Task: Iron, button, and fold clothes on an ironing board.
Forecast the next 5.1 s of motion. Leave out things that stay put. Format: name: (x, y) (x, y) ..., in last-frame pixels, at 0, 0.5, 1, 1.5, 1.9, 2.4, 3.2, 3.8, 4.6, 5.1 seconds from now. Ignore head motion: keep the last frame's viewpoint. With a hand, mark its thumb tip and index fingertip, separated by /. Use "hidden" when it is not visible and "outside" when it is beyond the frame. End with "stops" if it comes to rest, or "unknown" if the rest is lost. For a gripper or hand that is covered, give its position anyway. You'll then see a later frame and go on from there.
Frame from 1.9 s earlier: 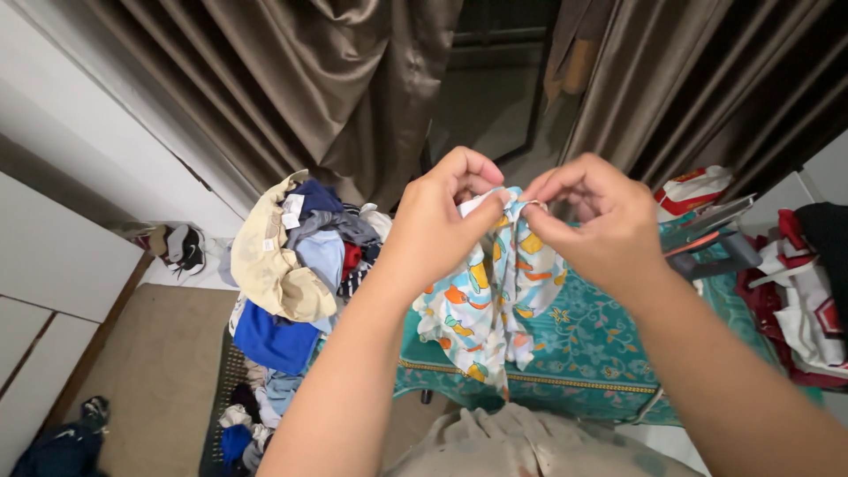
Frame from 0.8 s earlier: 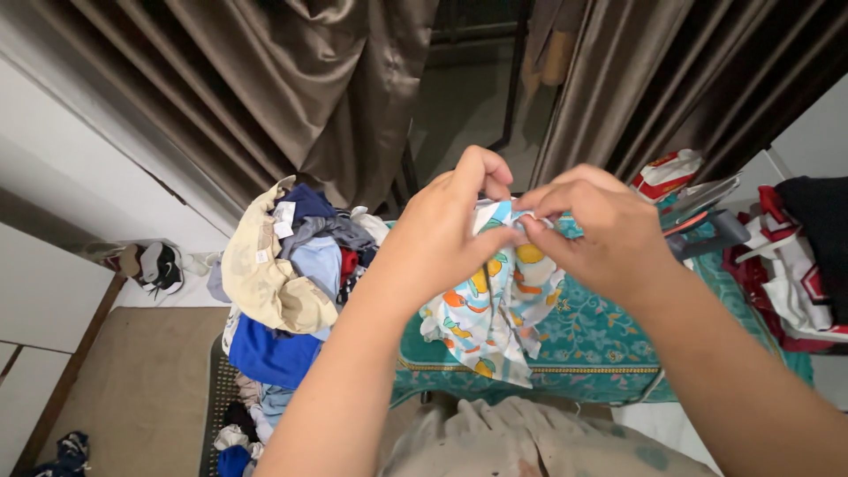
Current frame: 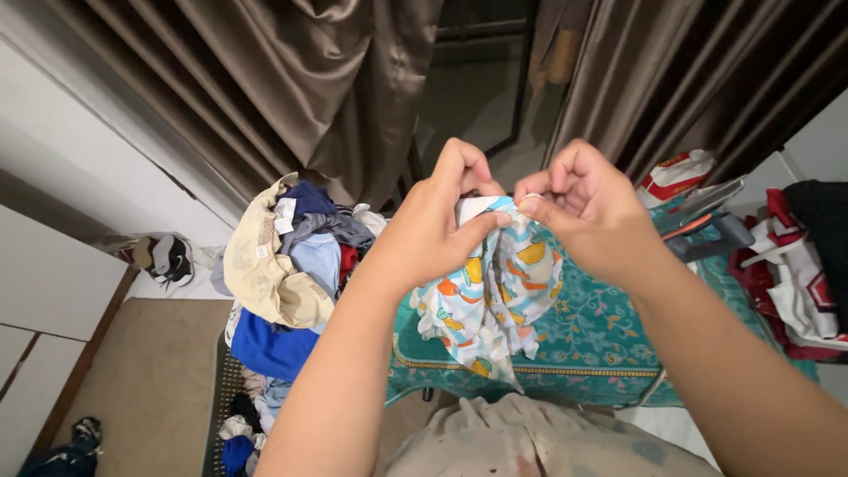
white fruit-print button-up shirt: (488, 289) (490, 286) (469, 269) (528, 216) (519, 202) (501, 208) (506, 232) (489, 302) (478, 294) (476, 298)
left hand: (506, 216)/(478, 174) (514, 204)/(482, 168) (461, 187)/(430, 151) (467, 253)/(465, 215) (443, 204)/(439, 184) (399, 161)/(392, 148) (398, 224)/(369, 204) (396, 211)/(382, 194) (475, 322)/(465, 322) (457, 272)/(456, 270)
right hand: (528, 204)/(557, 189) (522, 192)/(548, 165) (510, 241)/(494, 195) (533, 126)/(521, 111) (611, 96)/(595, 88) (594, 127)/(590, 129) (615, 138)/(614, 142) (530, 184)/(539, 167) (508, 307)/(505, 290) (470, 270)/(481, 263)

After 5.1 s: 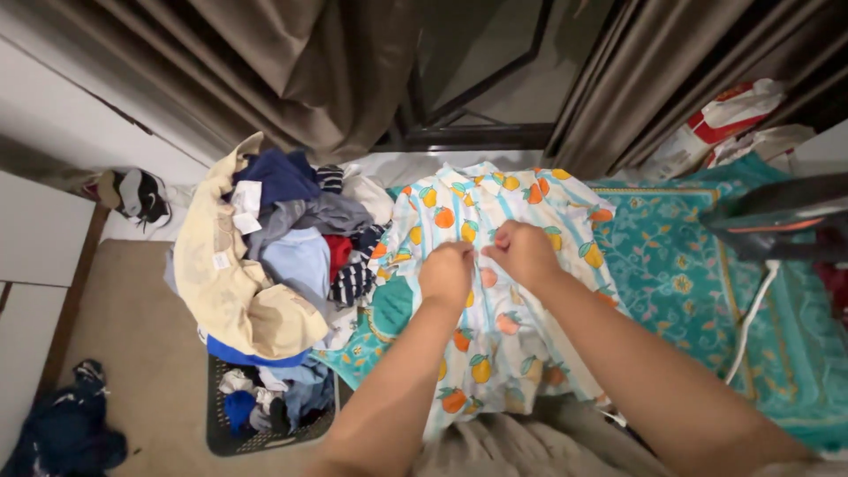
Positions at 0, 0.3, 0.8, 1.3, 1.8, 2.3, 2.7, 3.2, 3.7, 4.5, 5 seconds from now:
left hand: (470, 254)/(470, 249) (470, 256)/(466, 256) (470, 256)/(472, 256) (474, 256)/(476, 258) (475, 259)/(475, 255) (475, 254)/(476, 255) (476, 259)/(473, 258) (468, 262)/(460, 254) (483, 315)/(479, 306) (486, 308)/(480, 306) (488, 307)/(484, 306)
right hand: (487, 251)/(500, 241) (495, 250)/(498, 246) (485, 255)/(486, 250) (484, 257)/(485, 253) (487, 261)/(483, 257) (485, 261)/(485, 257) (490, 258)/(485, 257) (490, 265)/(485, 265) (505, 308)/(507, 295) (494, 303)/(496, 299) (497, 303)/(494, 300)

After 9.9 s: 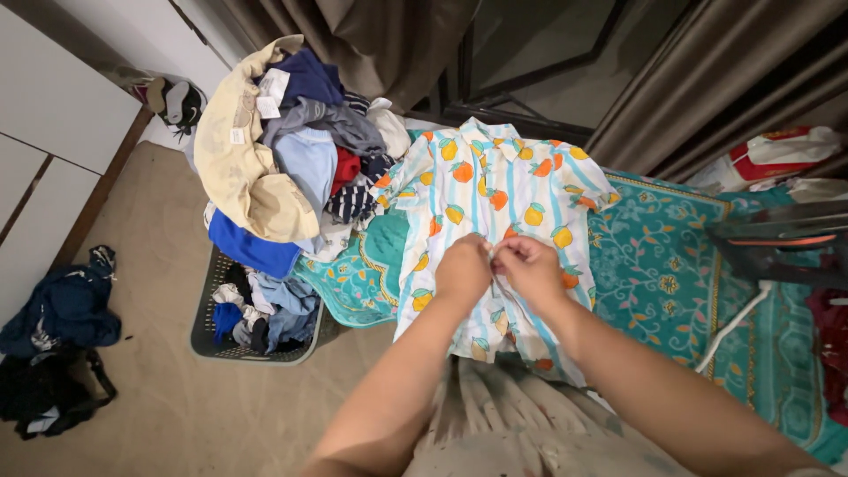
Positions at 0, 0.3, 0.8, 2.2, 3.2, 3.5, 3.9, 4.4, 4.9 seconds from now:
white fruit-print button-up shirt: (497, 236) (499, 246) (508, 251) (524, 207) (522, 229) (521, 233) (524, 234) (533, 227) (525, 217)
left hand: (483, 245)/(483, 247) (470, 213)/(458, 199) (410, 170)/(406, 165) (422, 233)/(422, 223) (438, 265)/(430, 256) (411, 275)/(415, 259) (420, 297)/(431, 279) (490, 326)/(497, 322) (512, 227)/(508, 227)
right hand: (499, 249)/(497, 249) (534, 197)/(534, 207) (596, 170)/(608, 168) (585, 280)/(597, 244) (452, 287)/(456, 270) (508, 273)/(509, 266) (542, 349)/(540, 326) (576, 326)/(566, 315) (516, 227)/(527, 226)

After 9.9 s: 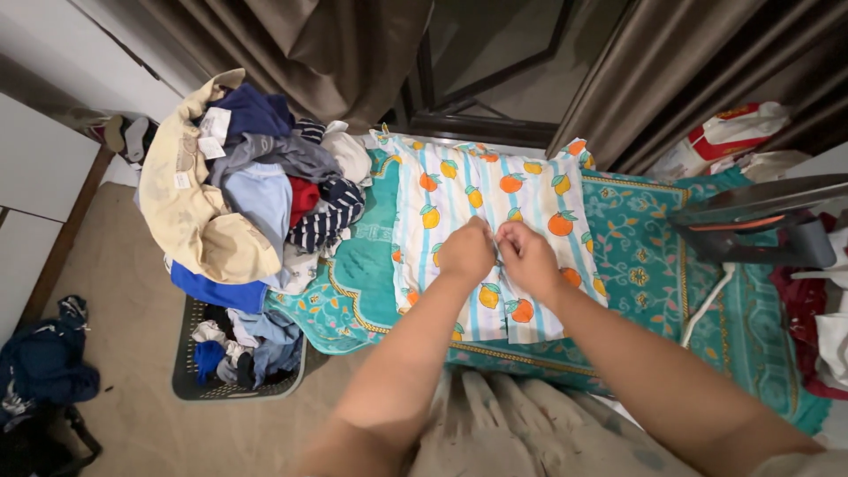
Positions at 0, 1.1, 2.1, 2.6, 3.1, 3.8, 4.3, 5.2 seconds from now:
white fruit-print button-up shirt: (492, 232) (498, 229) (495, 249) (491, 251) (499, 240) (492, 241) stops
left hand: (485, 238)/(484, 235) (422, 278)/(410, 274) (415, 305)/(408, 290) (396, 317)/(401, 291) (448, 324)/(457, 309) (482, 284)/(483, 279) (489, 284)/(484, 282) (491, 280)/(489, 277)
right hand: (499, 241)/(497, 236) (574, 247)/(589, 245) (586, 331)/(570, 308) (581, 328)/(568, 305) (555, 330)/(539, 316) (492, 285)/(508, 279) (500, 281)/(510, 279) (499, 281)/(501, 281)

